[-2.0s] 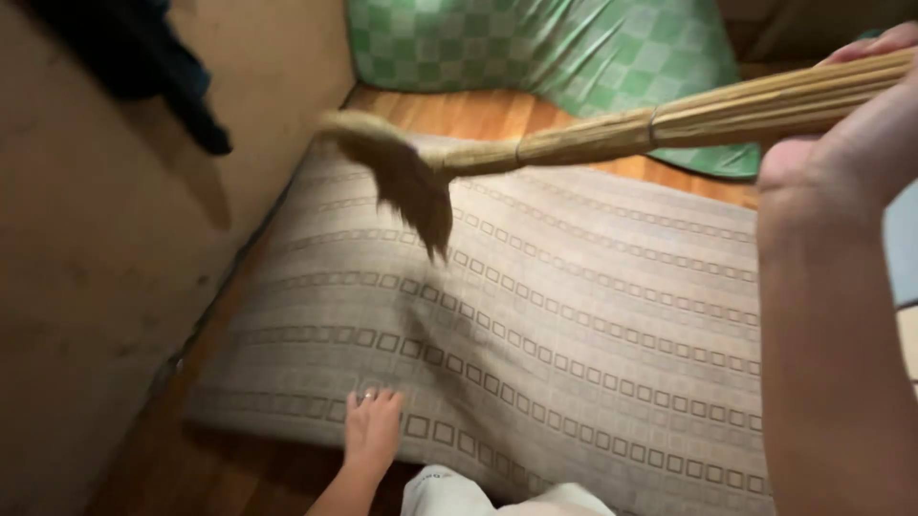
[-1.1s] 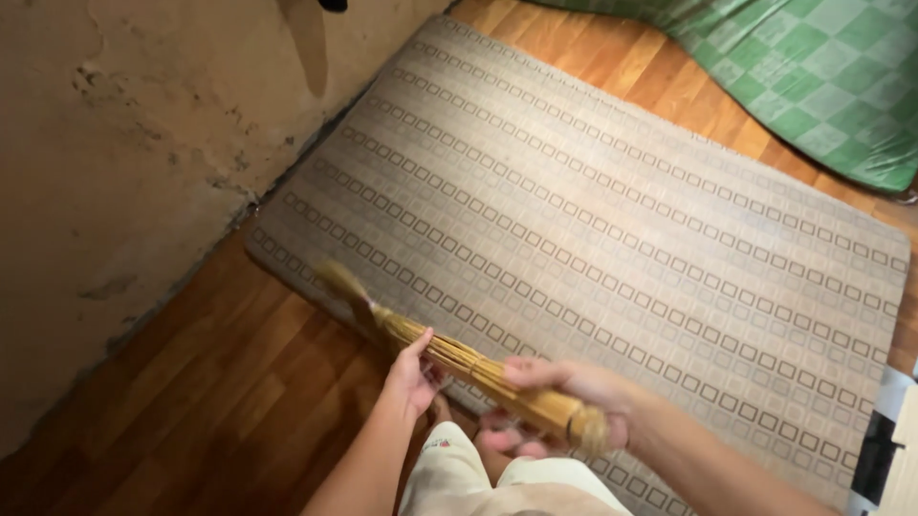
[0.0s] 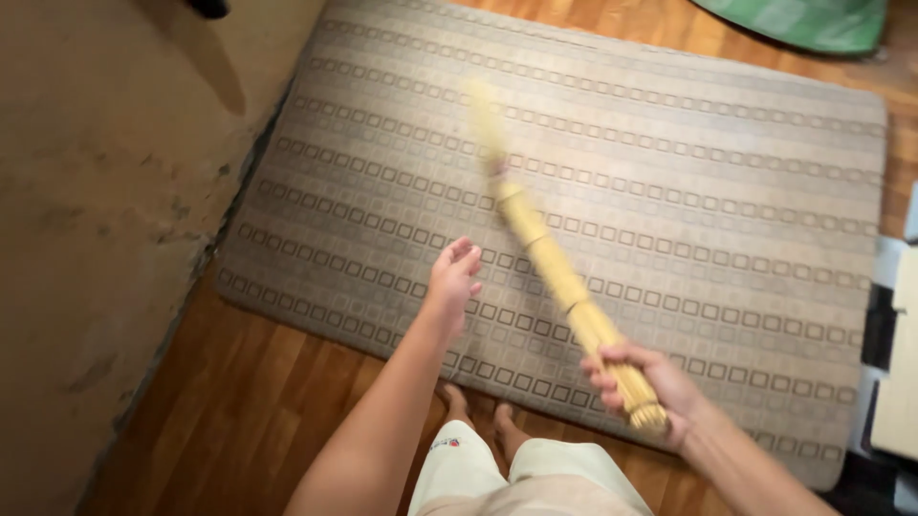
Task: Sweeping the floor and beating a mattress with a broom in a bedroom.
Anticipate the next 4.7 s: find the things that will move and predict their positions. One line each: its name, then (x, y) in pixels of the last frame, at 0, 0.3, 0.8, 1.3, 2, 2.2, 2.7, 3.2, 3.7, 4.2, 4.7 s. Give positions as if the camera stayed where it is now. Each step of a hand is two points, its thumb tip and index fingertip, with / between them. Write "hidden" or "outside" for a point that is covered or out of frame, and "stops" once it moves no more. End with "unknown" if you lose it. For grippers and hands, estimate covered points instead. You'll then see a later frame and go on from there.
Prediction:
straw broom: (538, 247) (523, 326) (710, 267) (797, 434) (787, 135) (843, 172) (750, 389) (873, 172) outside (894, 297) outside
left hand: (476, 250)/(469, 240) (510, 243)/(503, 232) (544, 248)/(540, 236) (617, 251)/(617, 240) (660, 136)/(660, 134) (695, 115)/(696, 115) (751, 126)/(752, 129) (834, 106)/(824, 110) outside outside/(915, 105) outside
right hand: (607, 344)/(591, 349) (611, 384)/(597, 395) (701, 352)/(706, 350) (706, 412)/(717, 426) (769, 207)/(749, 207) (741, 230)/(746, 235) (785, 383)/(790, 377) (883, 211)/(858, 209) (892, 240)/(889, 244) outside outside

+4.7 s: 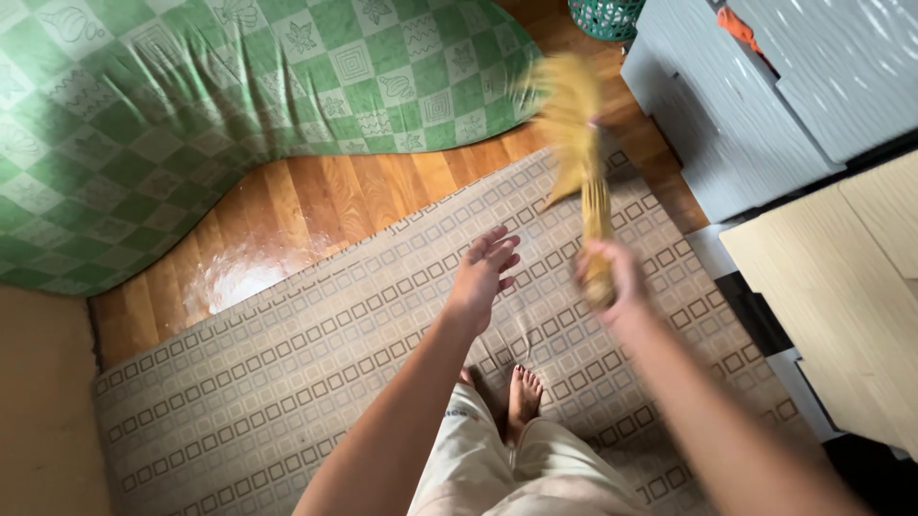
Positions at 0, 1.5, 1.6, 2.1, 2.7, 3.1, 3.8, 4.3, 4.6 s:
straw broom: (591, 179) outside outside (211, 356) outside outside outside outside outside
left hand: (508, 245)/(507, 230) (130, 394)/(137, 375) (107, 420)/(117, 401) (64, 500)/(74, 480) outside outside outside outside outside
right hand: (591, 246)/(587, 246) outside outside (254, 377)/(261, 372) outside outside outside outside outside

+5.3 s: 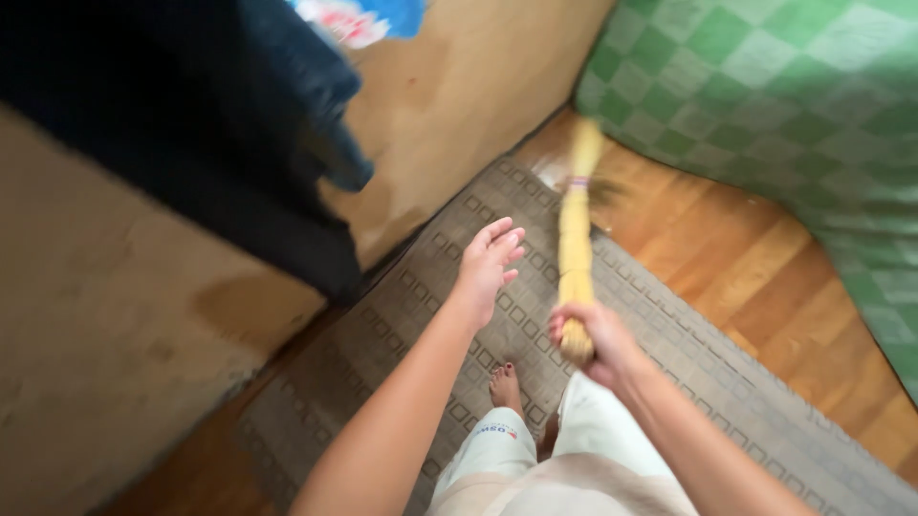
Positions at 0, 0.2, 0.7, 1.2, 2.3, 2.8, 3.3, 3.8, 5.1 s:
straw broom: (575, 229) (559, 261) (726, 271) (731, 205) outside outside outside outside outside
left hand: (514, 237)/(511, 223) (567, 212)/(565, 201) (670, 200)/(665, 192) (763, 172)/(762, 166) outside outside outside outside outside
right hand: (562, 308)/(561, 310) (595, 325)/(585, 327) (710, 334)/(709, 337) (734, 247)/(725, 251) outside outside outside outside outside

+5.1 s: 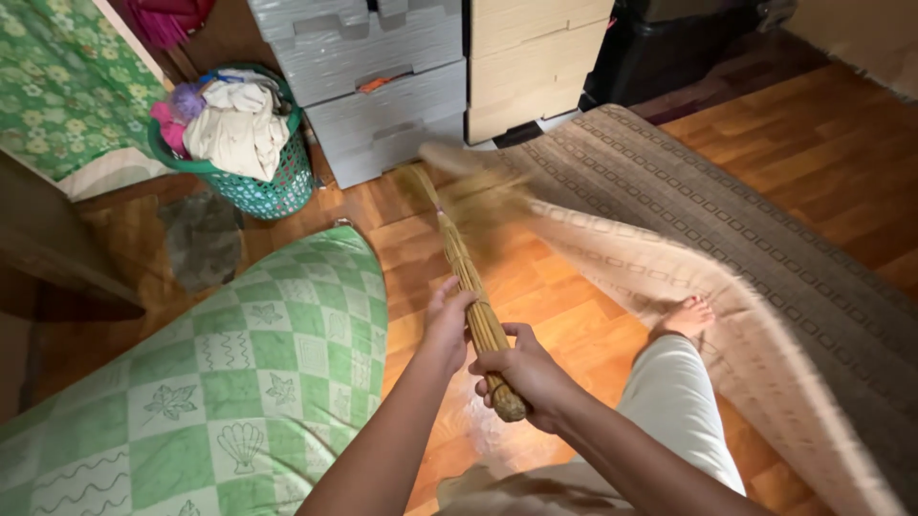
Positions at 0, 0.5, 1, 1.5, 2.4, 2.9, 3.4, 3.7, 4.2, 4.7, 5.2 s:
straw broom: (459, 261) (459, 242) (472, 206) (465, 154) (464, 65) (447, 50) (428, 55) (435, 51) (437, 50) (488, 23) (566, 9)
left hand: (473, 292)/(459, 277) (474, 267)/(457, 251) (486, 233)/(468, 226) (482, 185)/(479, 183) (472, 101)/(472, 103) (455, 87)/(456, 82) (443, 89)/(443, 87) (446, 85)/(443, 86) (451, 83)/(445, 85) (486, 48)/(487, 52) (531, 34)/(535, 38)
right hand: (477, 363)/(492, 332) (481, 328)/(494, 301) (495, 270)/(494, 261) (500, 208)/(504, 201) (458, 97)/(466, 102) (437, 77)/(445, 83) (422, 78)/(426, 82) (427, 80)/(432, 81) (428, 76)/(429, 77) (470, 34)/(470, 38) (548, 23)/(552, 31)

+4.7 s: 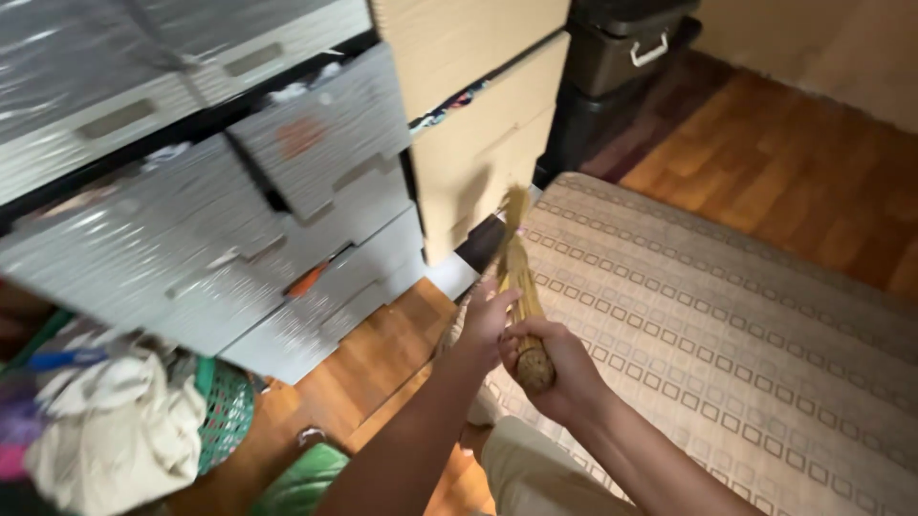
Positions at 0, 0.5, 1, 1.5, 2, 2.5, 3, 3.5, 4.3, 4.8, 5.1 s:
straw broom: (518, 275) (598, 215) (640, 245) (715, 285) (728, 326) (714, 364) (714, 365) (728, 364) (730, 331) (732, 313) (749, 327)
left hand: (515, 296)/(506, 283) (549, 237)/(546, 231) (594, 239)/(596, 244) (644, 273)/(649, 274) (657, 298)/(666, 297) (653, 317)/(663, 318) (657, 304)/(667, 306) (661, 311)/(671, 314) (694, 322)/(705, 326) (698, 301)/(712, 306) (695, 304)/(708, 310)
right hand: (519, 328)/(517, 329) (584, 240)/(587, 243) (623, 267)/(625, 271) (673, 304)/(677, 312) (686, 334)/(689, 344) (679, 371)/(682, 382) (673, 376)/(675, 385) (680, 376)/(682, 387) (687, 347)/(687, 357) (689, 324)/(689, 334) (700, 339)/(700, 349)

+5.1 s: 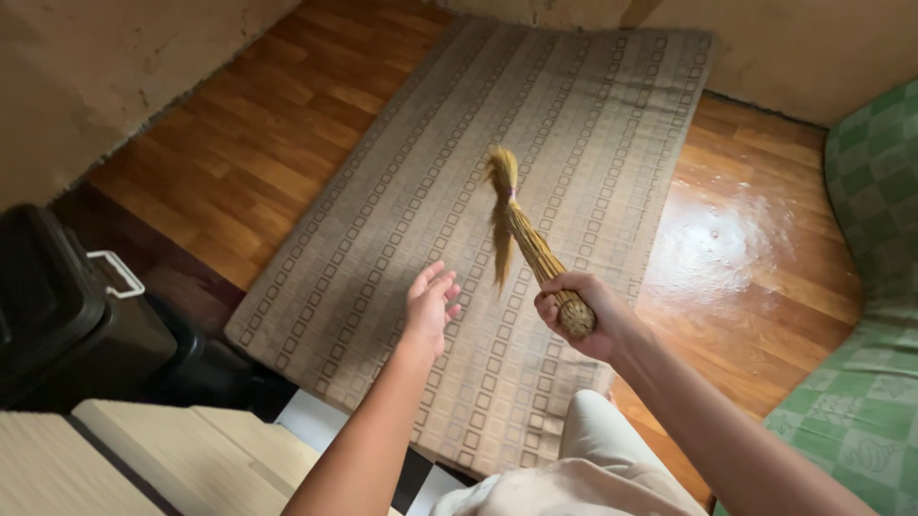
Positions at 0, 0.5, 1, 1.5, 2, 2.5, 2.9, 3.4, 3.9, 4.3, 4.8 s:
straw broom: (526, 236) (552, 234) (550, 213) (589, 182) (653, 164) (678, 130) (677, 109) (640, 86) (604, 61) (595, 38) (591, 27)
left hand: (447, 274)/(442, 261) (451, 263)/(446, 247) (458, 258)/(450, 244) (506, 226)/(495, 215) (577, 194)/(566, 184) (568, 169)/(554, 161) (569, 152)/(551, 147) (556, 144)/(540, 138) (541, 103)/(526, 98) (536, 82)/(522, 79) (543, 79)/(528, 75)
right hand: (547, 283)/(553, 283) (573, 274)/(577, 277) (580, 247)/(584, 248) (620, 217)/(623, 219) (682, 197)/(680, 202) (704, 163)/(703, 167) (704, 137)/(702, 143) (677, 113)/(671, 118) (639, 92)/(636, 99) (629, 66)/(625, 74) (629, 45)/(625, 53)

